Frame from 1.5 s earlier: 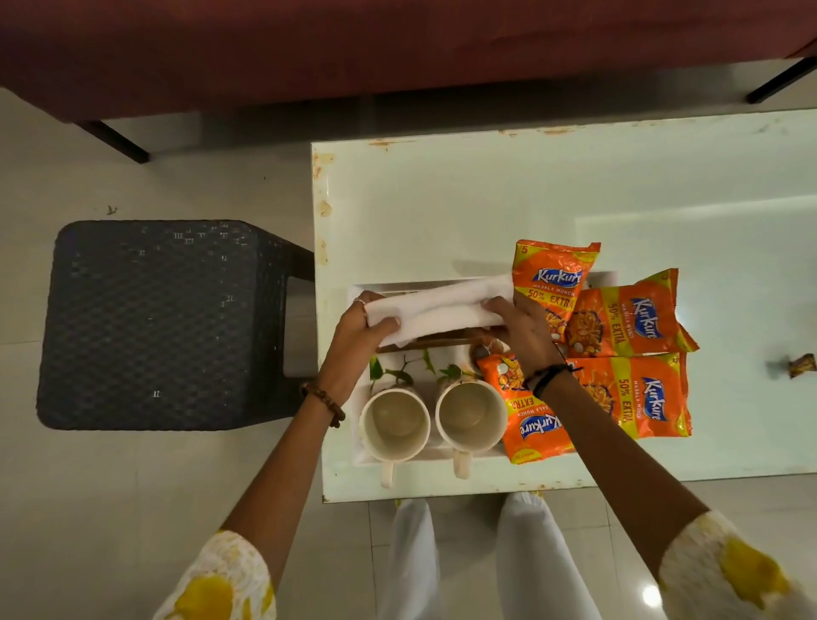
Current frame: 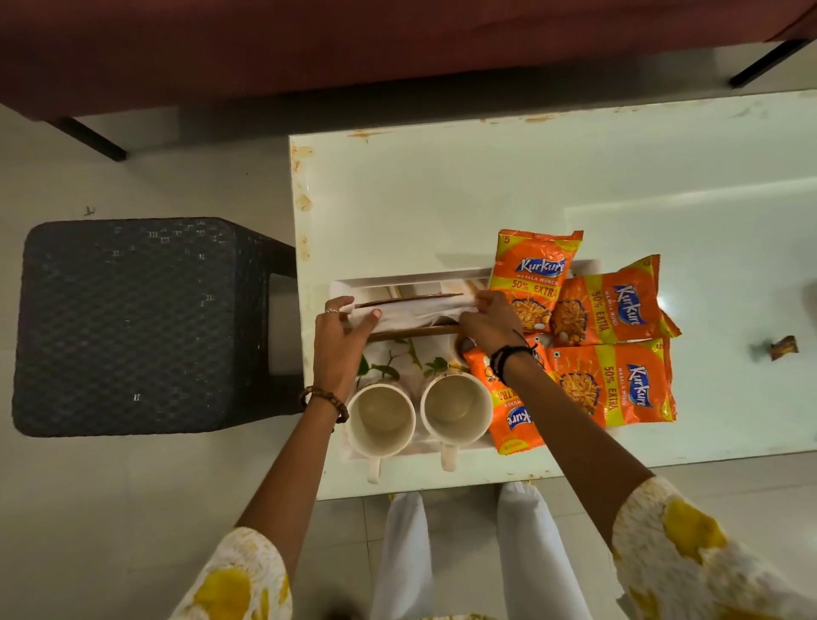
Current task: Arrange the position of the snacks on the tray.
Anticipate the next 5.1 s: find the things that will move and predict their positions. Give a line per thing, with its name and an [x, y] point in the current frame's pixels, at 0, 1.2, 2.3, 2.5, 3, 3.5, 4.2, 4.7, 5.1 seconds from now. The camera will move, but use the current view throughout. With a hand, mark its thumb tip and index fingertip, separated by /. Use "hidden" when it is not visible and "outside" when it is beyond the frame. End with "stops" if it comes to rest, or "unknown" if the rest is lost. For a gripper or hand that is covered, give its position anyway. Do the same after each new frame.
white paper tissues: [411, 313] [438, 316] stops
white serving tray: [457, 352] [457, 352] [457, 352] [457, 352] [457, 352] [457, 352] [457, 352] [457, 352] [433, 345]
left hand: [377, 310]/[356, 298] [610, 319]/[615, 271] [616, 322]/[632, 262] [623, 307]/[633, 238] [515, 273]/[502, 245] [499, 271]/[489, 238] [509, 473]/[523, 407] [481, 415]/[455, 399] [340, 382]/[333, 367]
right hand: [463, 316]/[478, 294] [639, 390]/[662, 405] [630, 408]/[685, 427] [640, 398]/[684, 400] [541, 317]/[548, 295] [559, 351]/[561, 341] [547, 398]/[546, 363] [616, 422]/[627, 423] [584, 431]/[597, 441]

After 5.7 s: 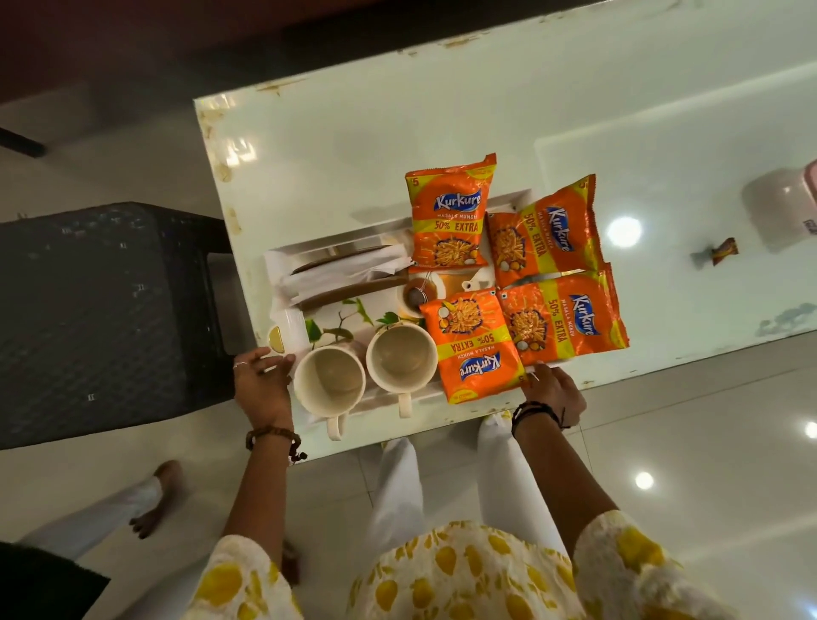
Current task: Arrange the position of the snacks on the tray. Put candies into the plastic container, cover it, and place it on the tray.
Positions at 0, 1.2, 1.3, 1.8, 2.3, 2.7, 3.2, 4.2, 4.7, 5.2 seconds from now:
white paper tissues: [345, 272] [469, 141] [468, 141] [469, 139] [457, 145] stops
brown wooden tissue holder: [350, 290] [483, 161] [484, 161] [481, 161] [468, 169] stops
white serving tray: [406, 304] [526, 180] [527, 181] [532, 180] [528, 188] stops
orange Kurkure snack packet: [449, 215] [579, 82] [580, 83] [589, 88] stops
orange Kurkure snack packet: [546, 235] [682, 96] [683, 98] [689, 108] [679, 109] stops
orange Kurkure snack packet: [564, 317] [691, 184] [693, 185] [695, 197] stops
orange Kurkure snack packet: [472, 345] [589, 223] [590, 223] [596, 226] stops
clear plastic container: [804, 211] [804, 211] [804, 211] [804, 211] [804, 211] [804, 211] [804, 211] outside outside outside
pink container lid: [812, 183] [812, 183] [812, 183] [812, 183] [812, 183] [812, 183] [812, 183] outside outside outside
left hand: [285, 359]/[276, 351] [411, 242]/[396, 226] [413, 240]/[400, 221] [414, 236]/[419, 219] [409, 264]/[410, 257] [637, 334]/[646, 328] outside/[806, 200] outside outside outside
right hand: [530, 362]/[537, 368] [661, 236]/[650, 245] [660, 239]/[651, 247] [652, 248]/[648, 255] [667, 255]/[676, 257] [703, 286]/[716, 275] outside outside outside outside

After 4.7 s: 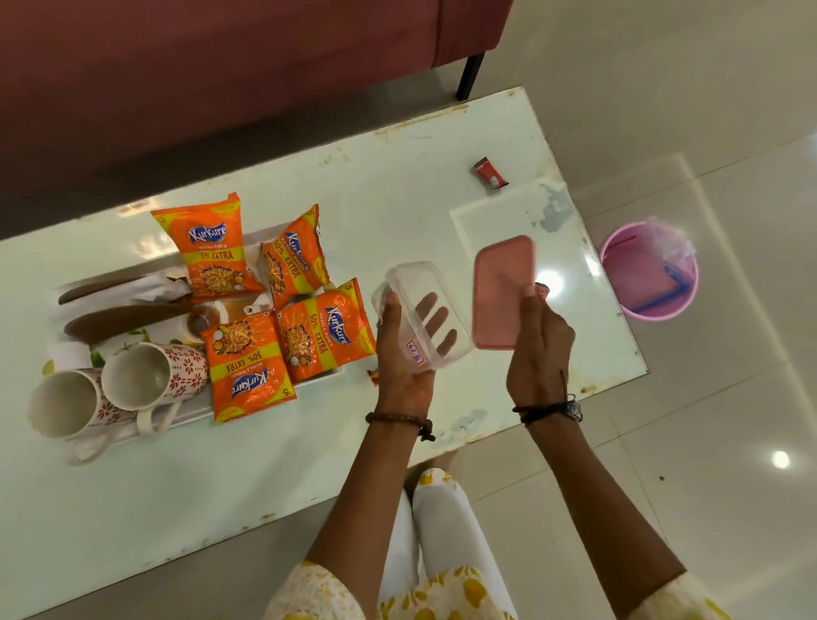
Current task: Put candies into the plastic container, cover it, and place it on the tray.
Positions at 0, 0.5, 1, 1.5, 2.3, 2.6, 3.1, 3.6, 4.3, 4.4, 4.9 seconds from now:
clear plastic container: [423, 316] [350, 331] [319, 391] [335, 409] [451, 362] [445, 351] [443, 340] [440, 296] [437, 318] [431, 324] [399, 371]
pink container lid: [503, 293] [481, 326] [471, 343] [471, 343] [471, 343] [471, 343] [471, 343] [471, 343] [471, 343] [471, 343] [453, 337]
gold-brown wrapped candy: [374, 376] [374, 376] [374, 376] [383, 347] [455, 344] [452, 333] [447, 315] [447, 275] [439, 292] [431, 297] [404, 345]
red wrapped candy: [541, 291] [541, 291] [541, 291] [541, 291] [540, 295] [512, 295] [438, 338] [439, 299] [423, 325] [424, 335] [397, 381]
red wrapped candy: [489, 174] [489, 174] [489, 174] [489, 174] [489, 174] [489, 174] [489, 174] [482, 168] [434, 309] [432, 316] [401, 363]
left hand: [398, 290]/[417, 282] [324, 314]/[356, 283] [297, 370]/[331, 351] [303, 401]/[343, 369] [434, 328]/[463, 332] [430, 320]/[457, 322] [429, 311]/[465, 317] [423, 270]/[455, 268] [413, 295]/[451, 288] [413, 297]/[449, 298] [377, 340]/[410, 333]
right hand: [524, 287]/[490, 314] [501, 335]/[505, 317] [431, 355]/[435, 327] [379, 348]/[384, 337] [537, 299]/[543, 289] [521, 305]/[519, 290] [448, 318]/[443, 312] [489, 191]/[480, 173] [436, 311]/[426, 313] [438, 307]/[429, 305] [421, 357]/[470, 314]

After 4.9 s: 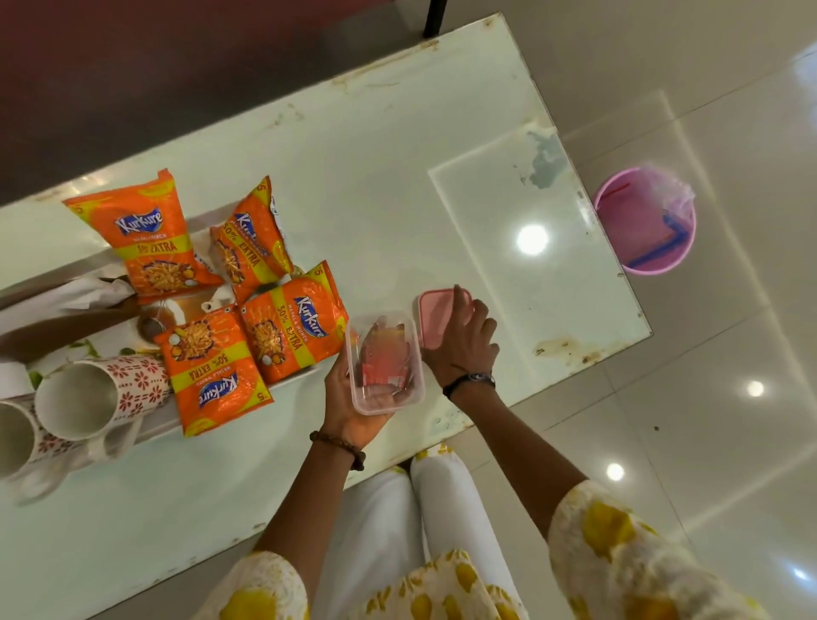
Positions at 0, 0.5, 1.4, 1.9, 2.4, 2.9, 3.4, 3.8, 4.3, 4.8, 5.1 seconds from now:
clear plastic container: [384, 363] [391, 366] [388, 316] [389, 324] [383, 320] [153, 345] [5, 359] [15, 358] [24, 359] [28, 360] [44, 358]
pink container lid: [442, 317] [432, 281] [395, 304] [398, 312] [381, 309] [124, 333] outside outside outside outside [11, 344]
left hand: [356, 332]/[394, 320] [368, 341]/[394, 341] [342, 301]/[387, 281] [360, 276]/[377, 270] [342, 301]/[347, 274] [30, 350]/[60, 319] outside outside outside outside outside/[20, 377]
right hand: [409, 343]/[459, 290] [384, 320]/[448, 221] [353, 350]/[397, 313] [377, 363]/[402, 314] [403, 306]/[407, 294] [180, 311]/[165, 315] outside outside [9, 314]/[3, 341] outside/[16, 357] [38, 354]/[65, 333]

